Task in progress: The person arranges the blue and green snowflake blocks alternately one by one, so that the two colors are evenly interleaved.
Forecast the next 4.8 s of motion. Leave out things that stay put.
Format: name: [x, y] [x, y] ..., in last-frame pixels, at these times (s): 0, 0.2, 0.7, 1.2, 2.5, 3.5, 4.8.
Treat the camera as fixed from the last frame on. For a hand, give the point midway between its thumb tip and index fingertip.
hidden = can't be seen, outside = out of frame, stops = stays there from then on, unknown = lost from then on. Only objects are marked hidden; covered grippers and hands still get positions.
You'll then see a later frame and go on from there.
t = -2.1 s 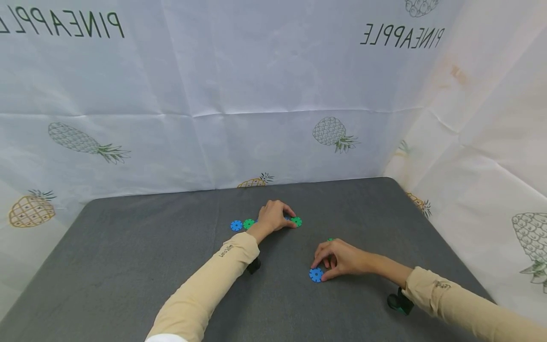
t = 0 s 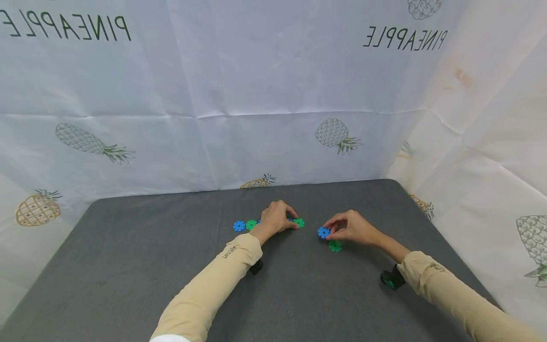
blue snowflake block: [324, 233] [325, 228] [319, 222] [313, 220] stops
right hand: [327, 236] [328, 231] [322, 225] [316, 223] stops

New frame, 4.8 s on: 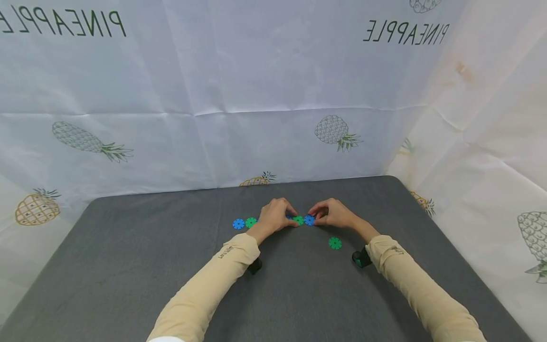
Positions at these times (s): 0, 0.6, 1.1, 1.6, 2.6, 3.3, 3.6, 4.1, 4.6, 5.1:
left hand: [298, 222] [299, 222] [303, 222] [308, 222] stops
right hand: [312, 221] [314, 219] [328, 217] [344, 223] [346, 246] [340, 249] [338, 249] [337, 246] [338, 250] [338, 254]

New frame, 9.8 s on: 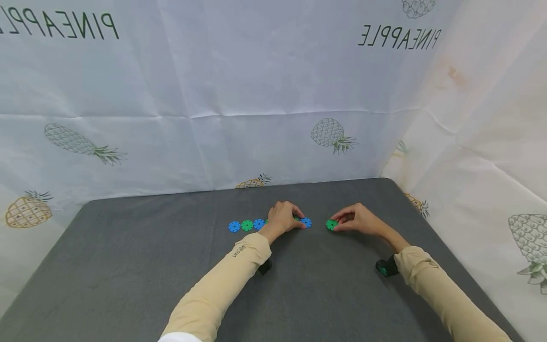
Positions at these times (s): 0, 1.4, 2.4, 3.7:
green snowflake block: [332, 224] [320, 220] stops
right hand: [335, 227] [322, 223] stops

